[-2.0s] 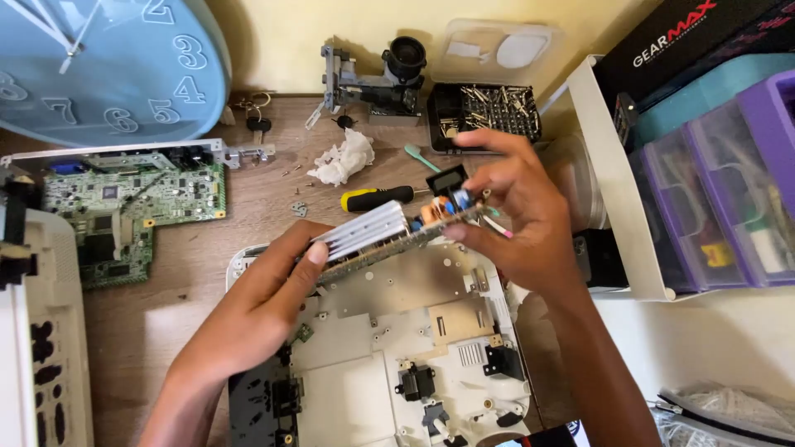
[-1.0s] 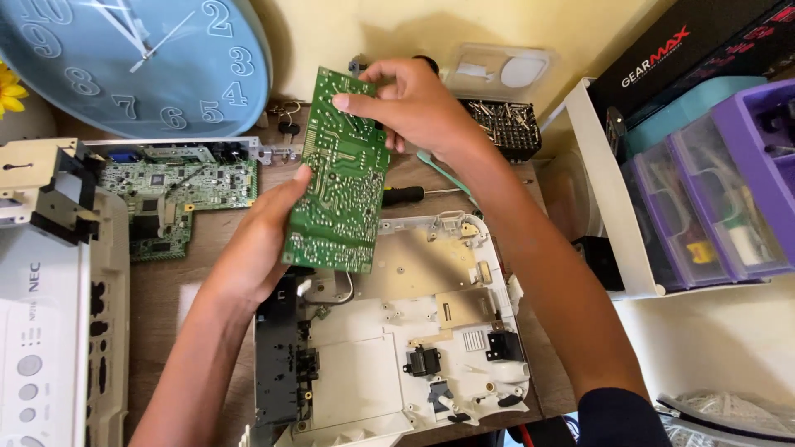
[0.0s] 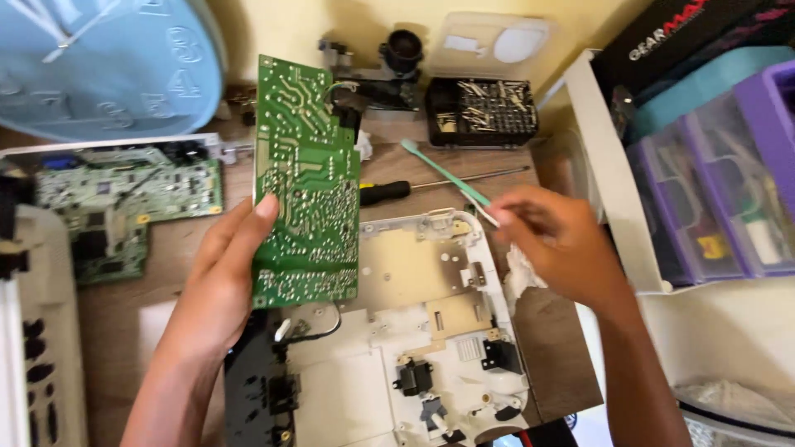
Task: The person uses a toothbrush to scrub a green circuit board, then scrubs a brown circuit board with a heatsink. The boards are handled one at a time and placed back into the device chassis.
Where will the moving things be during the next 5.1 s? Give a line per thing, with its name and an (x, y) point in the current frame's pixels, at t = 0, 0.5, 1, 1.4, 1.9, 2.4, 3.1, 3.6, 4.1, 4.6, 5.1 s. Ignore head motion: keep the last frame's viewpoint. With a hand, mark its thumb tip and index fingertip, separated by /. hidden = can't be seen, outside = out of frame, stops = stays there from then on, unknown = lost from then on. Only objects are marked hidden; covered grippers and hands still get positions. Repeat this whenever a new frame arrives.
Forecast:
green and brown circuit board with heatsink: (307, 192) (335, 233) (332, 234) (329, 237) (339, 249) (357, 262) (358, 265) (360, 266) (347, 258) (336, 246) (329, 234)
pink and white toothbrush: (494, 222) (511, 231) (513, 222) (447, 223) (410, 242) (426, 254) (454, 226) (452, 231) (455, 253) (450, 270) (423, 298)
left hand: (276, 200)/(312, 198) (299, 253)/(322, 226) (288, 222)/(307, 198) (276, 218)/(285, 197) (305, 230)/(339, 225) (344, 267)/(355, 237) (349, 283)/(356, 233) (351, 284)/(359, 236) (340, 272)/(348, 240) (327, 256)/(337, 230) (315, 237)/(332, 215)
right hand: (500, 216)/(494, 210) (514, 252)/(512, 226) (520, 241)/(508, 226) (458, 242)/(450, 224) (429, 261)/(417, 261) (447, 272)/(433, 276) (459, 239)/(445, 234) (454, 249)/(451, 255) (461, 267)/(449, 265) (455, 279)/(450, 288) (431, 306)/(429, 311)

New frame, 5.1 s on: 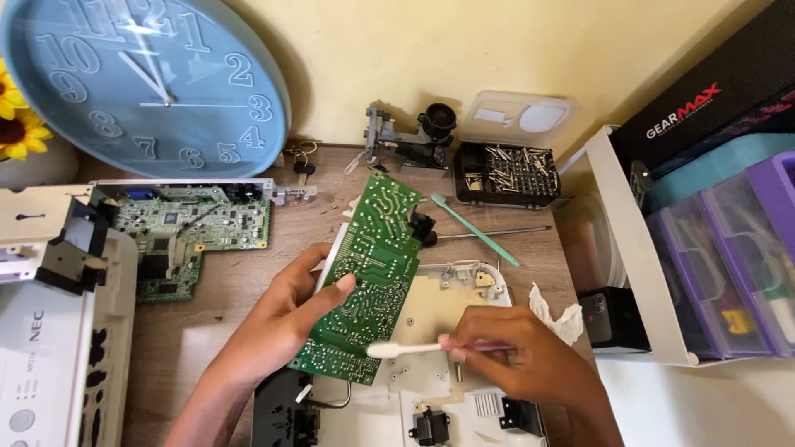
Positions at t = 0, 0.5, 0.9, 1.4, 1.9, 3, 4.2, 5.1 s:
pink and white toothbrush: (445, 346) (434, 352) (432, 354) (423, 359) (433, 333) (409, 347) (397, 334) (429, 309)
left hand: (351, 279)/(366, 260) (351, 278)/(364, 259) (350, 280)/(362, 249) (348, 276)/(362, 253) (346, 278)/(354, 242) (345, 268)/(359, 237) (341, 265)/(362, 250) (339, 264)/(370, 250)
right hand: (451, 355)/(448, 360) (441, 359)/(434, 361) (436, 360)/(438, 368) (430, 364)/(417, 364) (439, 342)/(418, 334) (419, 354)/(400, 343) (417, 345)/(394, 333) (442, 326)/(428, 316)

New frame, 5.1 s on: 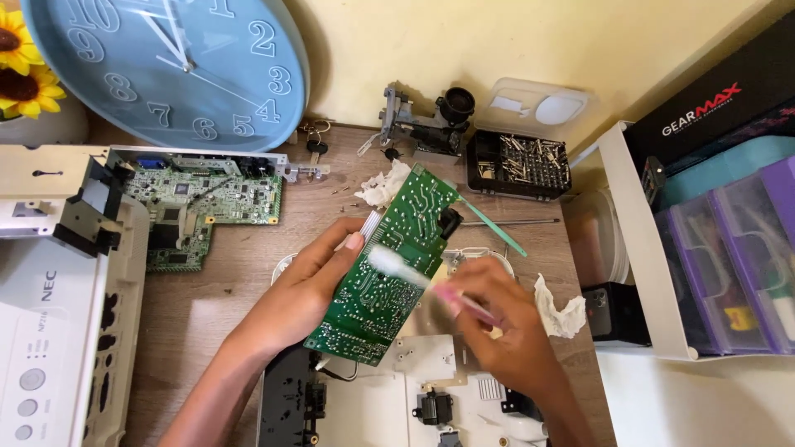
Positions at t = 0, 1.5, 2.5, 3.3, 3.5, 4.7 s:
green and brown circuit board with heatsink: (385, 267) (388, 276) (383, 280) (383, 297) stops
pink and white toothbrush: (442, 291) (464, 273) (457, 278) (475, 273) (483, 267) (476, 281)
left hand: (359, 239)/(387, 229) (366, 242)/(393, 237) (380, 263)/(388, 252) (385, 290)/(391, 255) (386, 292)/(386, 253) (383, 284)/(394, 251)
right hand: (454, 308)/(441, 297) (474, 292)/(459, 279) (466, 295)/(453, 287) (485, 295)/(471, 281) (490, 285)/(481, 267) (483, 298)/(472, 300)

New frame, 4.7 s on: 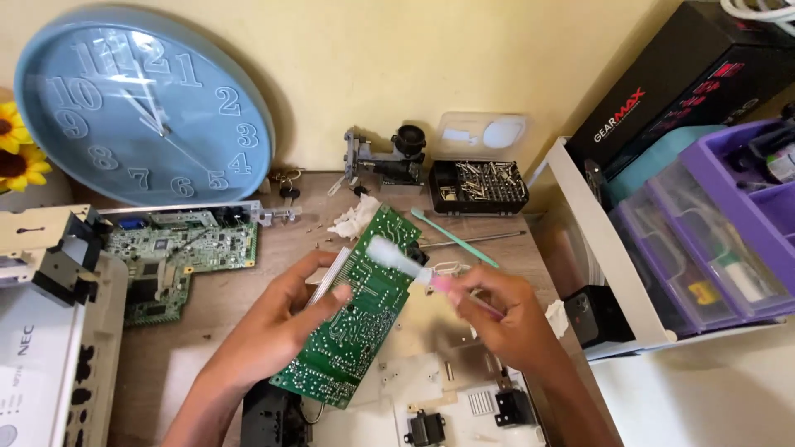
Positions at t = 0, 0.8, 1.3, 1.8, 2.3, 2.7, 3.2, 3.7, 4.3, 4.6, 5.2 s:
green and brown circuit board with heatsink: (353, 307) (342, 295) (332, 284) (337, 282) (334, 278) stops
pink and white toothbrush: (441, 283) (441, 275) (439, 292) (431, 294) (421, 355) (431, 336) (426, 338) (432, 306) (423, 332) (428, 289) (412, 334)
left hand: (348, 292)/(360, 266) (324, 263)/(346, 264) (309, 249)/(335, 257) (310, 248)/(336, 251) (304, 252)/(327, 249) (300, 250)/(323, 247) (300, 250)/(323, 248) (302, 251)/(325, 248) (298, 248)/(324, 245) (301, 248)/(324, 246) (300, 255)/(325, 249)
right hand: (449, 298)/(440, 303) (449, 289)/(439, 278) (450, 305)/(438, 304) (445, 301)/(435, 294) (427, 356)/(428, 364) (442, 338)/(438, 343) (436, 341)/(427, 343) (446, 315)/(436, 312) (434, 341)/(426, 343) (439, 304)/(431, 305) (416, 338)/(412, 342)

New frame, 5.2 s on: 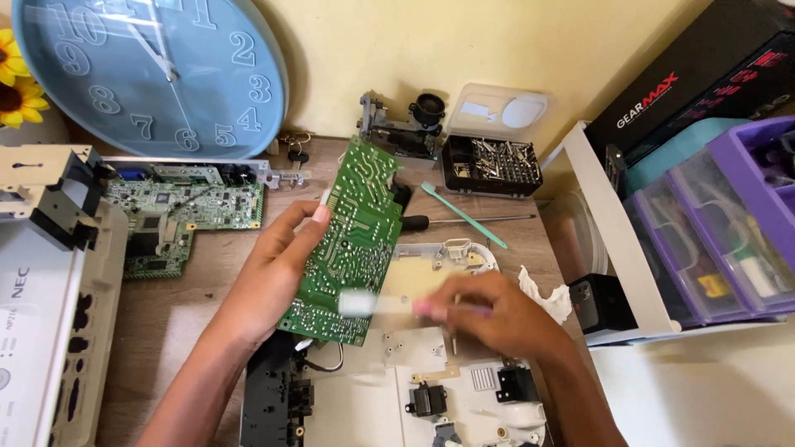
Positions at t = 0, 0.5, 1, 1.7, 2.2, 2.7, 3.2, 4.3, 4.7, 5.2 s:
green and brown circuit board with heatsink: (345, 242) (362, 255) (373, 244) (427, 274) (402, 269) stops
pink and white toothbrush: (422, 307) (421, 273) (517, 240) (502, 199) (482, 202) (476, 278) (444, 311) (442, 322) (455, 308) (439, 330)
left hand: (316, 216)/(339, 213) (344, 231)/(364, 232) (361, 235)/(371, 229) (417, 265)/(411, 248) (418, 206)/(421, 229) (400, 232)/(414, 261) (390, 232)/(402, 256) (392, 236)/(392, 268) (390, 236)/(390, 264) (392, 237)/(399, 252)
right hand: (427, 311)/(422, 314) (432, 287)/(420, 279) (455, 260)/(441, 252) (444, 252)/(438, 235) (441, 228)/(408, 221) (482, 299)/(465, 294) (453, 326)/(437, 322) (453, 339)/(432, 325) (468, 331)/(449, 306) (448, 345)/(424, 324)

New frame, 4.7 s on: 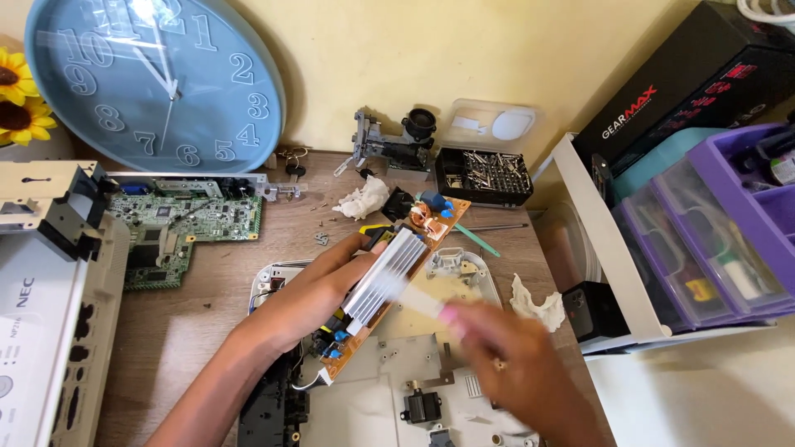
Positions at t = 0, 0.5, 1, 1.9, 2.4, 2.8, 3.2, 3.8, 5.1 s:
green and brown circuit board with heatsink: (390, 278) (391, 277) (385, 268) (393, 284) (390, 277) (396, 281) (392, 277) (406, 284) (390, 283)
pink and white toothbrush: (448, 315) (433, 336) (450, 297) (452, 310) (457, 300) (443, 331) (463, 310) (478, 276) (471, 301)
left hand: (384, 246)/(385, 273) (386, 246)/(394, 261) (378, 244)/(391, 244) (386, 250)/(375, 241) (385, 247)/(384, 251) (390, 251)/(377, 236) (386, 250)/(385, 259) (408, 293)/(398, 270) (388, 272)/(381, 282)
right hand: (462, 337)/(443, 313) (442, 351)/(419, 331) (456, 314)/(440, 296) (458, 319)/(442, 303) (461, 314)/(447, 301) (454, 342)/(435, 327) (467, 322)/(452, 302) (456, 298)/(443, 291) (490, 317)/(470, 315)

